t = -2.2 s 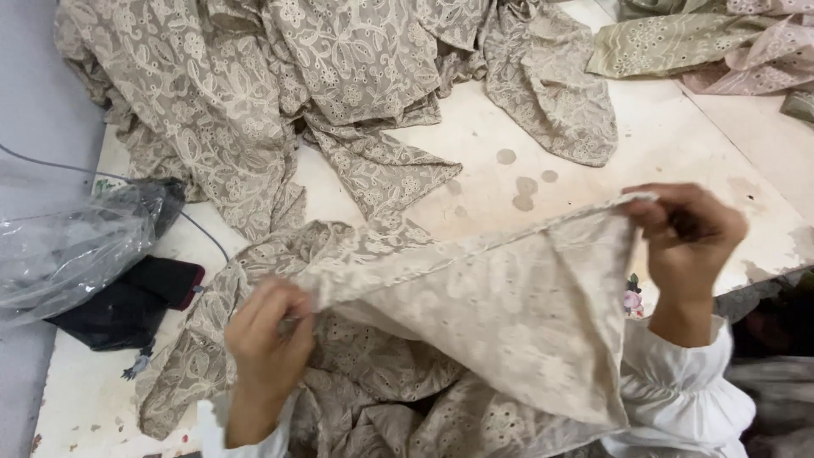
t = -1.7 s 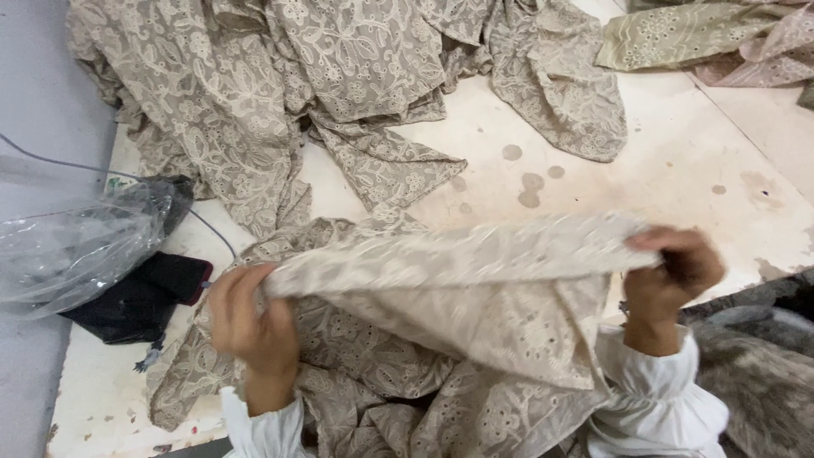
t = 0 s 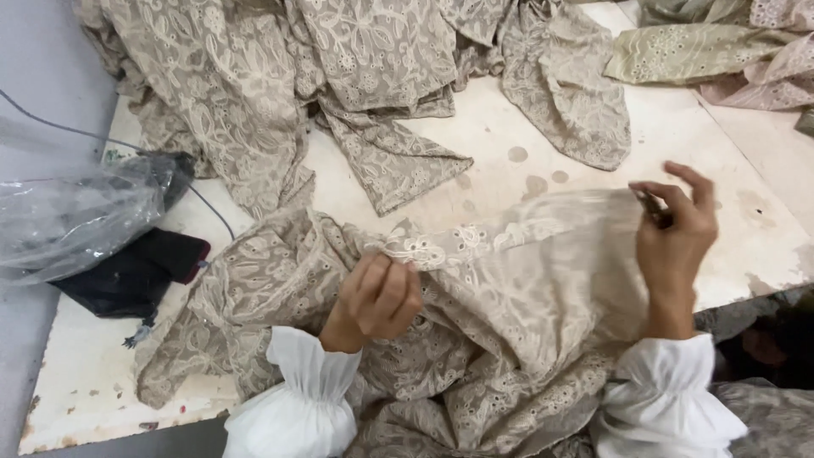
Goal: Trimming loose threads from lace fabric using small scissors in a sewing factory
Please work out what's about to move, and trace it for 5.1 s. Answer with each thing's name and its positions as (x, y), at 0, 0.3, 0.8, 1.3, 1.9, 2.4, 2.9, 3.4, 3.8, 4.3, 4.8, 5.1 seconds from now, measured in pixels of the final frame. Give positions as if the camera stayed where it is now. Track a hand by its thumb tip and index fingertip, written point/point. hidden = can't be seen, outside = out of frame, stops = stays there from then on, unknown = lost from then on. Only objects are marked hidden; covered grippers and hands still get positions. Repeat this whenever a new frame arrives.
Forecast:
beige lace garment: (426, 324) (425, 337) (414, 320) (418, 229) (418, 310) (414, 310) (415, 327) (412, 317) (414, 319) (423, 333) (426, 330) (429, 324)
small dark thread scissors: (654, 207) (498, 284) hidden hidden (726, 220) (577, 225) (602, 248) (694, 228) (604, 277) (568, 257) (640, 243) (612, 221)
left hand: (406, 273)/(408, 281) (442, 246)/(447, 247) (268, 169)/(291, 132) (142, 72)/(43, 57) (234, 261)/(240, 256) (378, 293)/(383, 315) (325, 263)/(310, 290) (300, 274)/(305, 289) (369, 311)/(357, 347) (412, 290)/(395, 292) (361, 252)/(352, 250) (371, 262)/(361, 257)
right hand: (662, 203)/(642, 197) (476, 293)/(472, 275) (618, 320)/(609, 305) unknown

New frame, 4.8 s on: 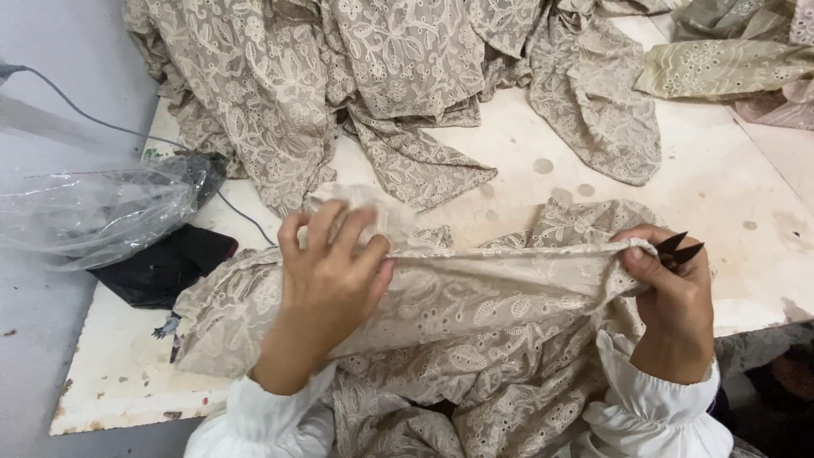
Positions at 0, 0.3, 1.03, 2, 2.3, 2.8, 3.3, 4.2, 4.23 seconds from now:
small dark thread scissors: (674, 253) (644, 230) (549, 291) (567, 306) (527, 306) (525, 308) (541, 308) (645, 273) (646, 272)
left hand: (390, 251)/(382, 248) (399, 261)/(390, 256) (463, 304)/(473, 266) (483, 316)/(488, 300) (485, 321)/(486, 301) (488, 320)/(491, 304) (490, 322)/(491, 306) (440, 316)/(422, 302) (438, 318)/(422, 298)
right hand: (625, 254)/(620, 239) (601, 230)/(599, 229) (509, 294)/(503, 306) (538, 327)/(537, 271) (517, 315)/(526, 292) (508, 312)/(517, 296) (527, 312)/(535, 293) (595, 273)/(594, 272) (594, 266)/(596, 267)

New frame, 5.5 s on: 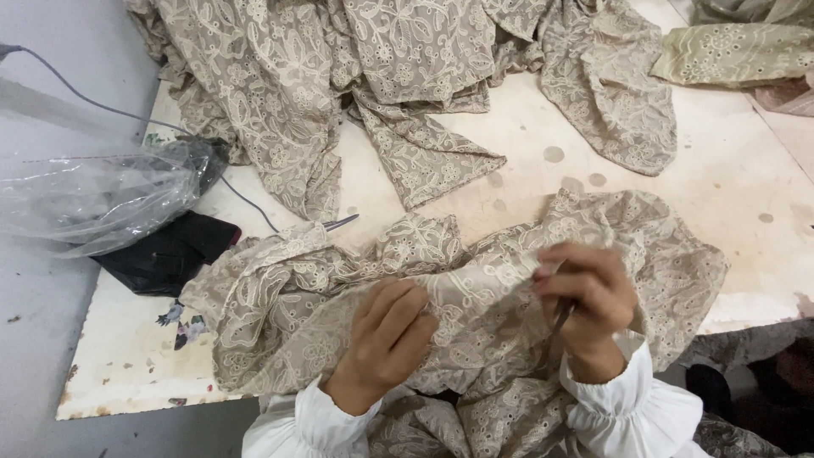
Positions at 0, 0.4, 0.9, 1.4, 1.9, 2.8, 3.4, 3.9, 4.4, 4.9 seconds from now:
beige lace garment: (464, 324) (466, 325) (470, 317) (465, 314) (464, 311) (464, 311) (460, 320) (476, 247) (451, 209) (440, 290)
small dark thread scissors: (563, 313) (563, 294) (580, 382) (508, 319) (540, 322) (525, 297) (637, 234) (687, 276) (723, 306) (750, 329)
left hand: (423, 297)/(423, 324) (438, 304)/(446, 310) (462, 296)/(459, 307) (470, 312)/(462, 324) (462, 318)/(466, 317) (481, 304)/(486, 293) (457, 301)/(450, 303) (217, 167)/(215, 139) (227, 122)/(12, 89) (250, 390)/(261, 379)
right hand: (535, 275)/(539, 283) (523, 272)/(518, 266) (526, 370)/(520, 358) (501, 328)/(524, 305) (520, 330)/(543, 304) (513, 298)/(522, 278) (615, 232)/(598, 221) outside outside (760, 296)/(775, 308)

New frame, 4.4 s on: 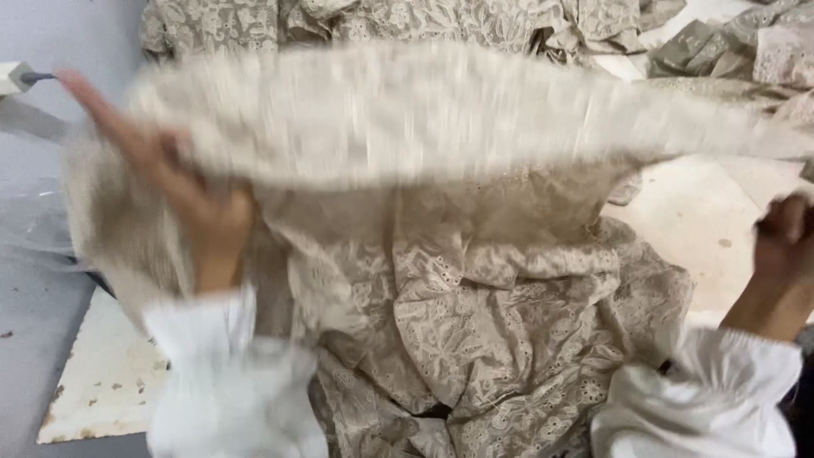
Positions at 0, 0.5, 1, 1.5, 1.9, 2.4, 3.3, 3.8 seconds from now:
beige lace garment: (445, 229) (434, 310) (421, 312) (439, 323) (441, 325) (438, 329) (459, 342) (470, 355)
small dark thread scissors: (693, 321) (721, 346) (511, 383) (644, 388) (573, 424) (513, 383) (604, 304) hidden
left hand: (255, 144)/(90, 107) (245, 408)/(258, 396) (375, 425)/(374, 412) (313, 381)/(300, 369) (311, 426)/(306, 401) (257, 434)/(237, 429) (349, 413)/(347, 424) outside
right hand: outside/(804, 224) (726, 314)/(740, 324) (492, 374)/(493, 356) (634, 352)/(628, 350) (557, 392)/(553, 393) (497, 370)/(479, 370) (573, 282)/(575, 291) (661, 323)/(629, 343)

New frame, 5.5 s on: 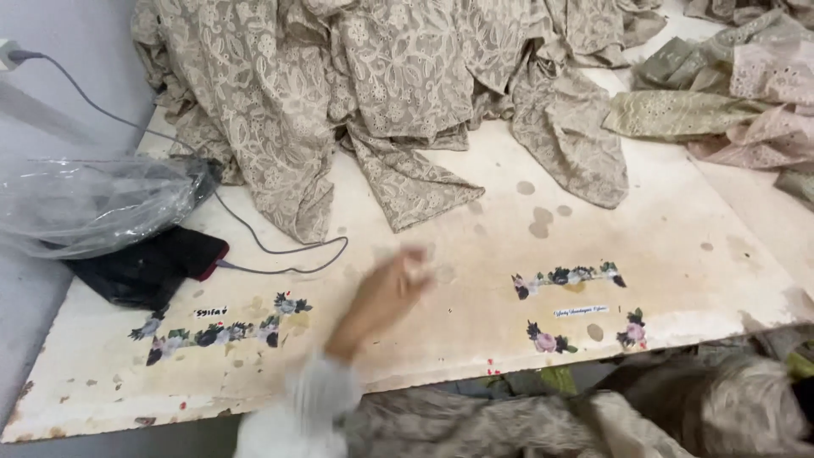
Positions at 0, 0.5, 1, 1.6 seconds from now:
beige lace garment: (401, 66) (364, 12) (442, 206) (452, 266)
left hand: (435, 269)/(422, 246) (425, 170)/(420, 168) (428, 365)/(442, 346) (433, 266)/(410, 226)

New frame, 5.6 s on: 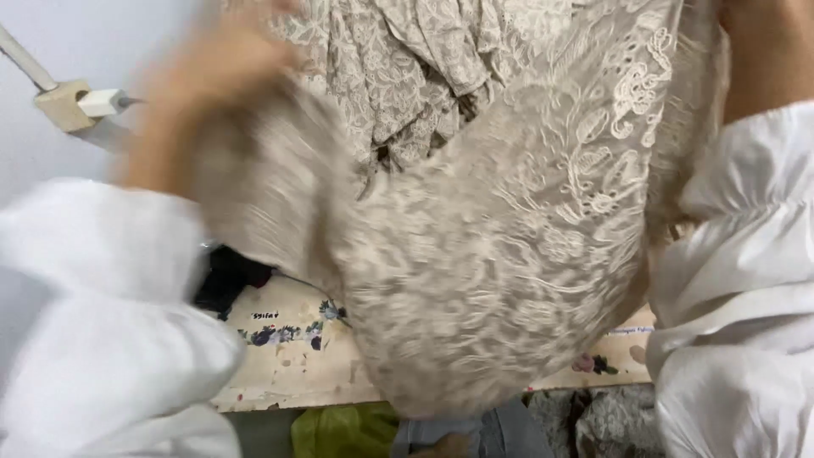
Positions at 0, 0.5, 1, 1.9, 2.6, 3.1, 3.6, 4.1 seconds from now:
beige lace garment: (496, 229) (559, 206) (496, 132) (488, 244) (485, 246) (475, 236) (489, 235) (466, 267)
small dark thread scissors: hidden hidden hidden (684, 354) (500, 293) (602, 210) (555, 272) (519, 399)
left hand: (356, 61)/(332, 13) (457, 199)/(429, 170) (469, 218)/(437, 159) (336, 179)/(333, 173) (330, 229)/(325, 237) (363, 336)/(377, 336) (456, 322)/(447, 307) (448, 376)/(420, 342)

